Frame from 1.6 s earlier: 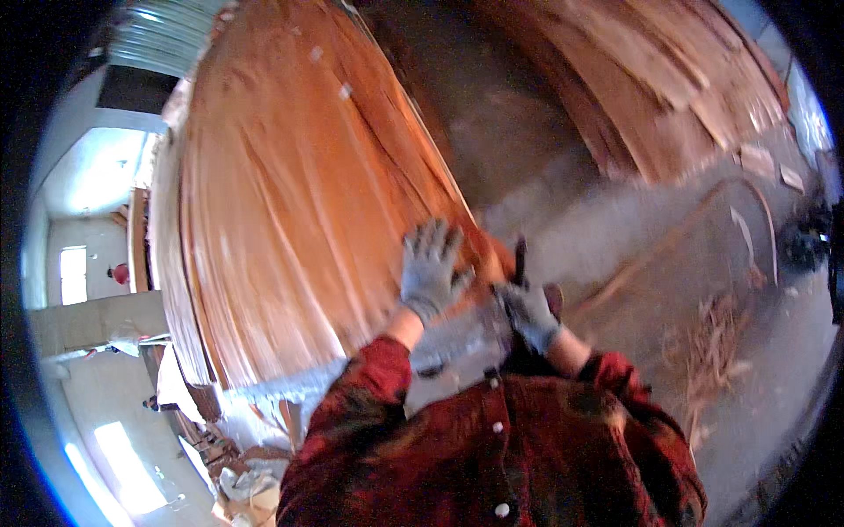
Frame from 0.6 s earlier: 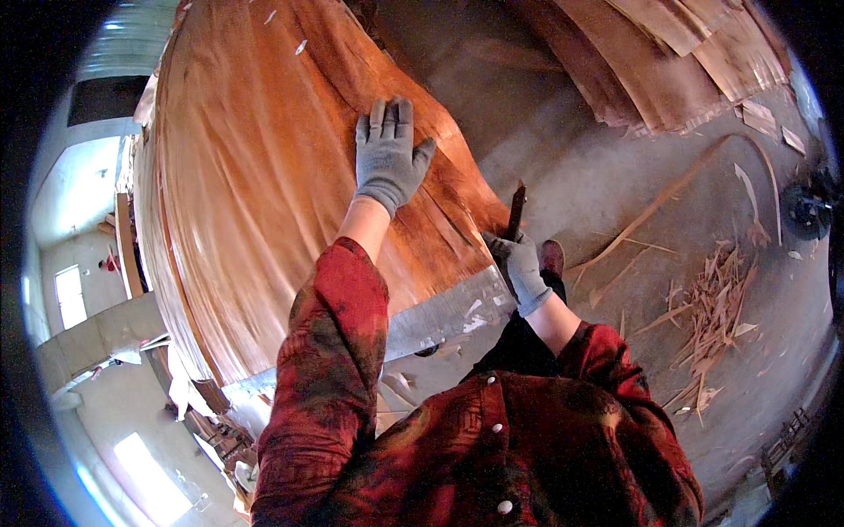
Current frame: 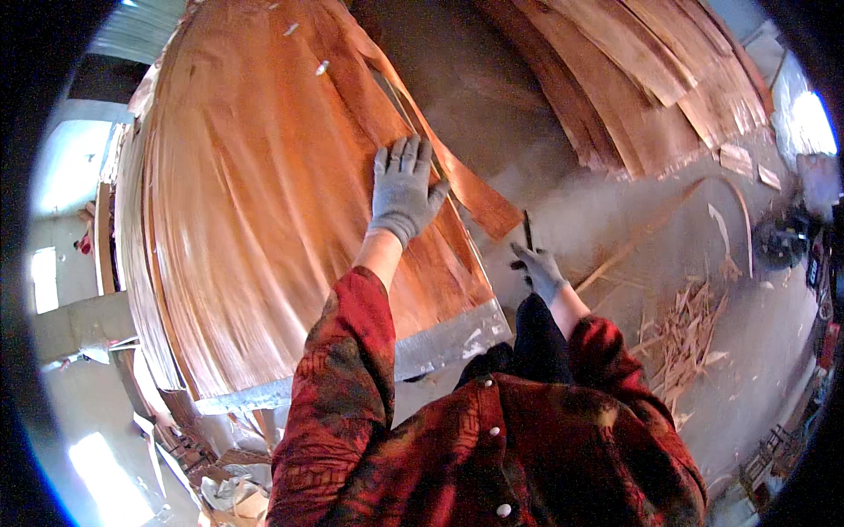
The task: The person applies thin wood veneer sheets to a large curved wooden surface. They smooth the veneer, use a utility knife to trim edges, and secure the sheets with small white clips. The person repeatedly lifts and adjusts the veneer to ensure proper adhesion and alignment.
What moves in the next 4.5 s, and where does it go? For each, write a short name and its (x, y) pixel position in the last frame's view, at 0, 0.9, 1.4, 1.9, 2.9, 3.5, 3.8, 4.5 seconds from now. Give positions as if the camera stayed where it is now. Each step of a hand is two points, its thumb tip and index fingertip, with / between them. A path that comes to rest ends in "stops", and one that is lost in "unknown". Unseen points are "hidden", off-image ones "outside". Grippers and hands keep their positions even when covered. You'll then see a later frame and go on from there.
black utility knife: (527, 235) (411, 76) (403, 95) (425, 116) (456, 72) (397, 30) (354, 5) (268, 18)
narrow orange veneer strip: (451, 169) (390, 92) (397, 120) (395, 125) (452, 128) (455, 109) stops
left hand: (447, 181)/(425, 142) (380, 74)/(365, 54) (357, 47)/(337, 26) (361, 50)/(347, 33) (354, 13)/(339, 1) (493, 34)/(467, 15) (360, 48)/(321, 47) (312, 51)/(285, 59)
right hand: (516, 244)/(519, 250) (400, 102)/(399, 96) (405, 118)/(408, 124) (428, 130)/(428, 117) (446, 84)/(456, 89) (528, 59)/(531, 60) (373, 9)/(359, 4) outside

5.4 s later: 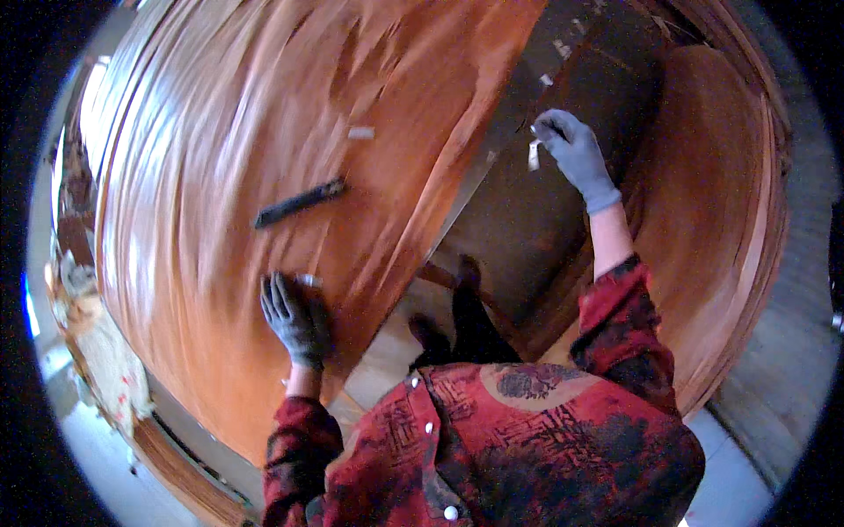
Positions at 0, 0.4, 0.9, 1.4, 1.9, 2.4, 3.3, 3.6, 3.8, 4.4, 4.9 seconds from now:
white tape strip: (534, 153) (481, 268) (456, 271) (417, 222) (443, 242) (438, 347) (287, 439) (288, 437) (289, 437) (279, 408) (267, 362)
left hand: (312, 297)/(278, 277) (358, 310)/(328, 280) (411, 318)/(393, 282) (429, 274)/(415, 235) (438, 261)/(427, 230) (389, 365)/(370, 348) (296, 435)/(276, 438) (297, 437)/(278, 435) (297, 436)/(278, 436) (297, 428)/(275, 448) (260, 404)/(230, 415)
right hand: (533, 128)/(535, 126) (479, 248)/(466, 229) (406, 228)/(412, 170) (418, 218)/(438, 157) (454, 249)/(460, 255) (454, 347)/(448, 336) (289, 432)/(296, 425) (289, 432)/(294, 414) (292, 428)/(295, 410) (330, 460)/(334, 458) (302, 356)/(279, 358)

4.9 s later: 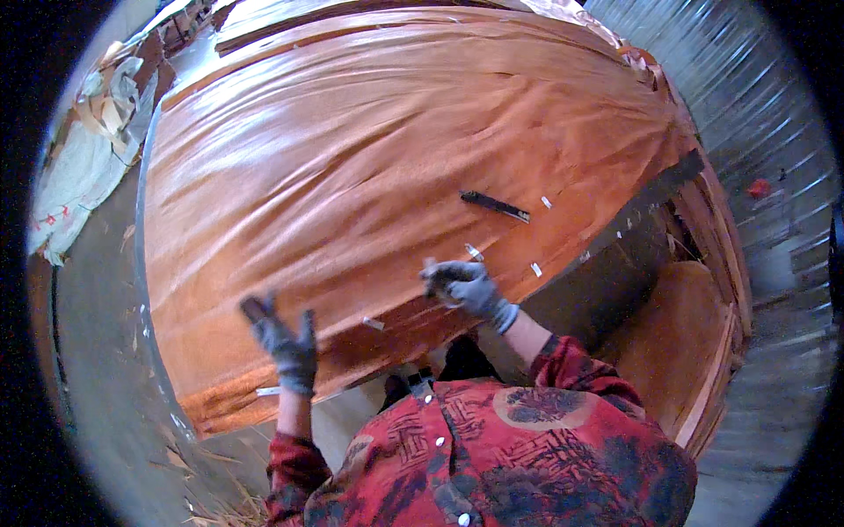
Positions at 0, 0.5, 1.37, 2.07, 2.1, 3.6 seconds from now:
white tape strip: (430, 267) (545, 120) (498, 81) (504, 89) (511, 86) (501, 77)
left hand: (306, 314)/(260, 296) (438, 161)/(427, 113) (494, 94)/(490, 76) (494, 95)/(498, 87) (495, 95)/(499, 87) (357, 204)/(346, 160)
right hand: (442, 289)/(426, 276) (544, 132)/(544, 115) (498, 85)/(502, 93) (506, 93)/(506, 99) (513, 90)/(515, 98) (543, 113)/(550, 122)

